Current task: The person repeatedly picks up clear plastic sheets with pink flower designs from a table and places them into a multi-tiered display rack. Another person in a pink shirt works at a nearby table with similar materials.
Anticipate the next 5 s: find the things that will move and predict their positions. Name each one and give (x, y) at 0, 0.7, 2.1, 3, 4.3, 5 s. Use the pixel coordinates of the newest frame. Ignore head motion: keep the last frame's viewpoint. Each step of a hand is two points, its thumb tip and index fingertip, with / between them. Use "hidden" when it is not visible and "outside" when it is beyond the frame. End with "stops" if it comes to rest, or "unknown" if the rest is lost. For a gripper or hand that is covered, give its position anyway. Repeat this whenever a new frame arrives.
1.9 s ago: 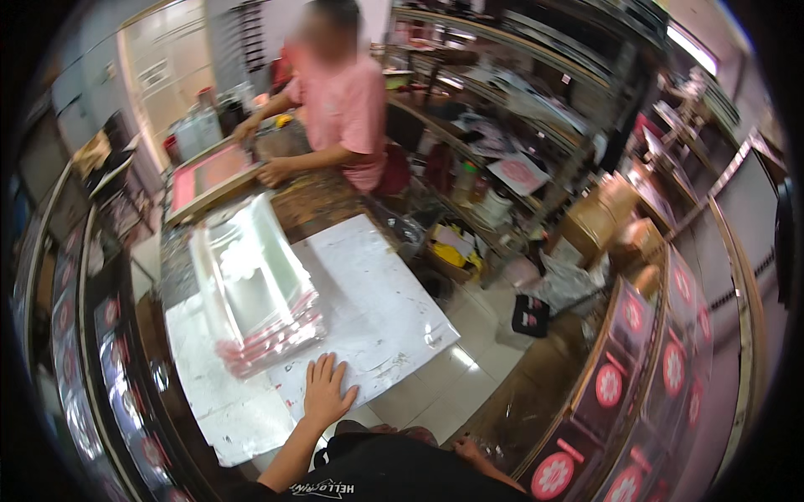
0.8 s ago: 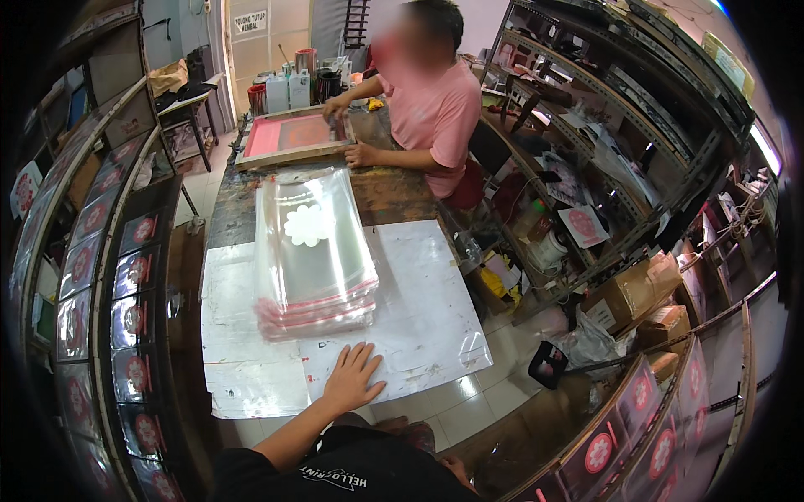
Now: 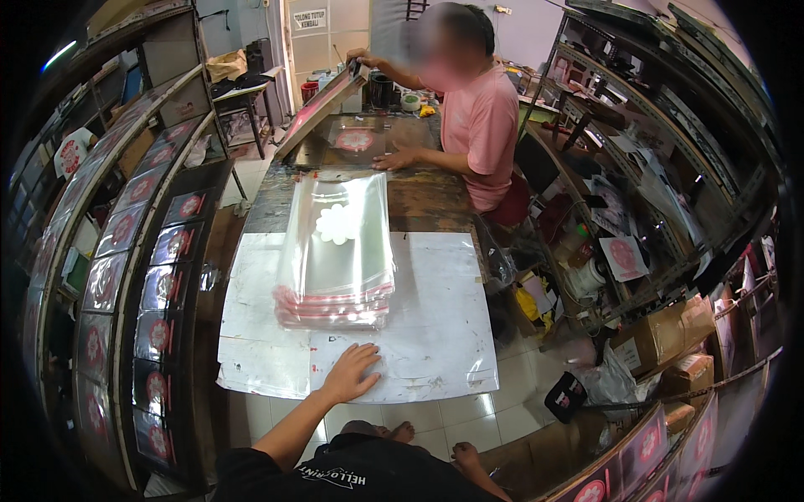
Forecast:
clear plastic sheet with pink flower design: (356, 139) (356, 139) (534, 355) (598, 428) outside outside
left hand: (378, 376)/(379, 358) (358, 267)/(346, 236) (482, 420)/(486, 409) (462, 371)/(471, 349) (464, 372)/(470, 345) (475, 374)/(479, 350)
right hand: (452, 447)/(453, 446) (463, 443)/(465, 442) (496, 434)/(508, 417) (584, 467)/(594, 455) outside outside

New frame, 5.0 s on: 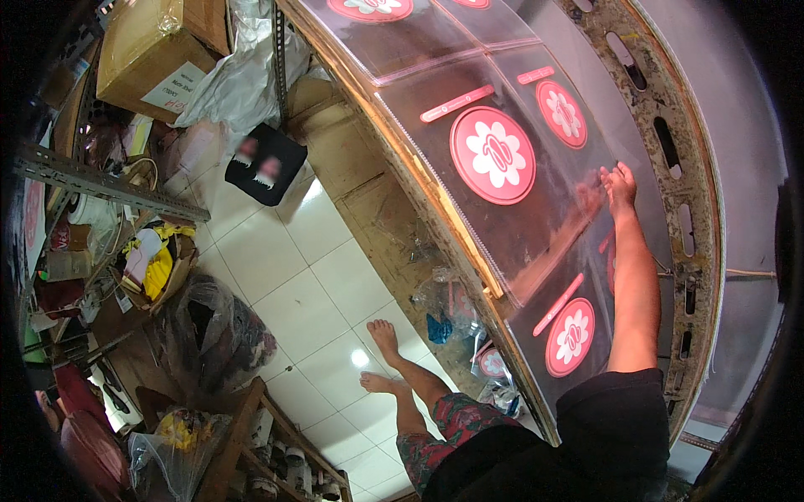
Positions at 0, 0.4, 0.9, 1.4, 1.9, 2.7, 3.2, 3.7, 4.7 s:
clear plastic sheet with pink flower design: hidden hidden hidden hidden hidden outside outside (365, 467) (470, 134)
left hand: outside outside outside outside outside outside outside outside outside/(275, 499)
right hand: (610, 177)/(617, 164) (614, 186)/(626, 177) (417, 307)/(404, 288) (353, 421)/(344, 407) (370, 384)/(362, 372) (375, 421)/(369, 411) outside (442, 409)/(429, 395) (530, 200)/(531, 185)

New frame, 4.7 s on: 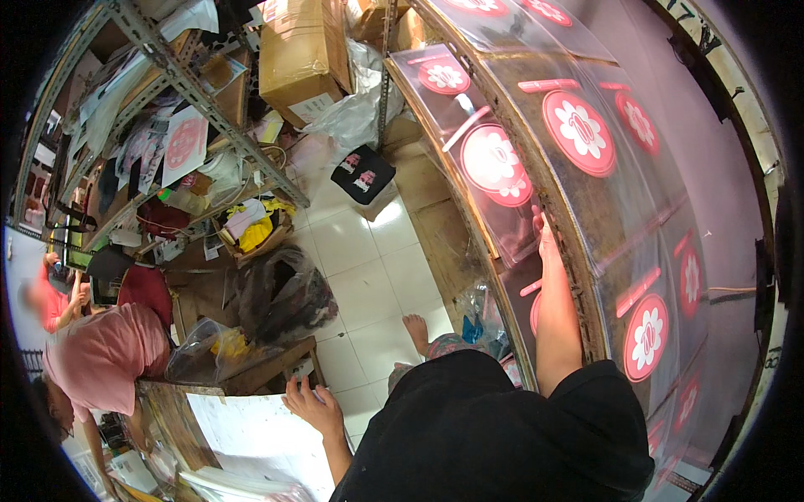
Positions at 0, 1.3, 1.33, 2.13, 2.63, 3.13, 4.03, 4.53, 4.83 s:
clear plastic sheet with pink flower design: (495, 167) (504, 185) stops
clear plastic sheet with pink flower design: hidden hidden hidden hidden hidden outside outside (392, 468) (457, 429)
left hand: (317, 389)/(305, 378) (317, 391)/(308, 383) (317, 392)/(308, 384) (315, 386)/(305, 380) (316, 383)/(305, 375) (332, 456)/(312, 448) (331, 495)/(313, 488) (460, 477)/(442, 460) (397, 478)/(386, 469)
right hand: (540, 217)/(542, 208) (541, 235)/(537, 229) (541, 235)/(537, 228) (523, 245)/(521, 237) (523, 242)/(523, 232) (431, 304)/(424, 293) (381, 497)/(353, 484) (460, 419)/(452, 413) (521, 376)/(513, 350)

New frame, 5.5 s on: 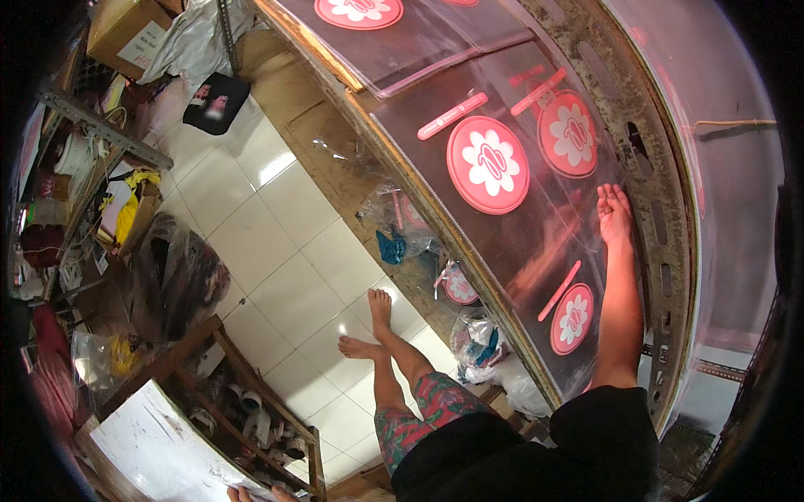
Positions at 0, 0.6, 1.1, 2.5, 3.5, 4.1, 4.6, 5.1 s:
clear plastic sheet with pink flower design: (569, 137) (555, 116) (553, 116) hidden hidden hidden hidden hidden
left hand: (276, 485)/(239, 487) (274, 484)/(236, 486) (275, 484)/(236, 488) (278, 480)/(249, 481) outside stops
right hand: (607, 197)/(611, 183) (605, 177)/(614, 165) (604, 172)/(611, 160) (338, 348)/(323, 334) (373, 322)/(367, 305) (414, 337)/(412, 324) (369, 314)/(362, 299) (378, 326)/(370, 309)

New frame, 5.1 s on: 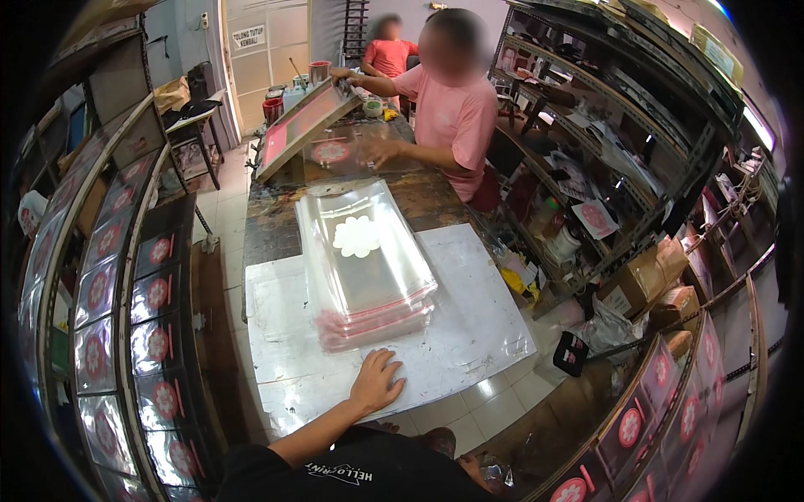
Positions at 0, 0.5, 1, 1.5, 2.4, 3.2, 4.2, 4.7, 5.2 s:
clear plastic sheet with pink flower design: (329, 153) (329, 153) (372, 197) (465, 300) (540, 433) (554, 498) outside (556, 501) (566, 499)
left hand: (401, 381)/(399, 364) (391, 348)/(388, 331) (366, 226)/(375, 201) (461, 352)/(466, 340) (481, 421)/(498, 404) (437, 378)/(448, 360) stops
right hand: (456, 459)/(461, 456) (460, 456)/(465, 451) (459, 459)/(463, 455) (489, 433)/(486, 416) (541, 469)/(551, 455) outside outside outside outside

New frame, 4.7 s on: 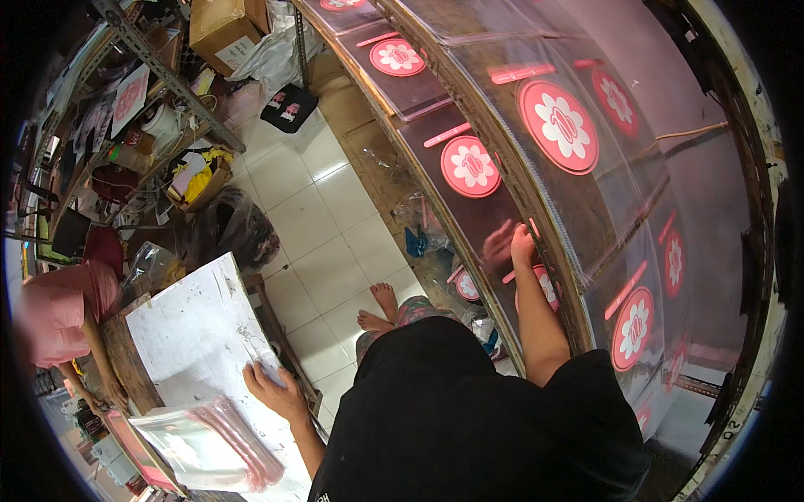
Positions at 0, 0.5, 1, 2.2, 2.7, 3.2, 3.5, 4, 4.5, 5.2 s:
clear plastic sheet with pink flower design: hidden hidden hidden outside (155, 464) (229, 474) (334, 442) (465, 343) (588, 265) (598, 245)
left hand: (277, 370)/(255, 364) (277, 367)/(255, 361) (285, 400)/(270, 390) (236, 495)/(224, 500) (172, 447)/(158, 446) (297, 430)/(276, 417) (401, 407)/(376, 388) (426, 428)/(414, 409) (421, 424)/(412, 416) (416, 424)/(409, 418)
right hand: (522, 229)/(525, 221) (473, 243)/(475, 229) (402, 346)/(398, 337) (416, 347)/(416, 338) (430, 342)/(430, 333) (370, 454)/(340, 427) (397, 419)/(388, 390) (537, 314)/(536, 300) (615, 306)/(621, 295) (627, 288)/(633, 278)

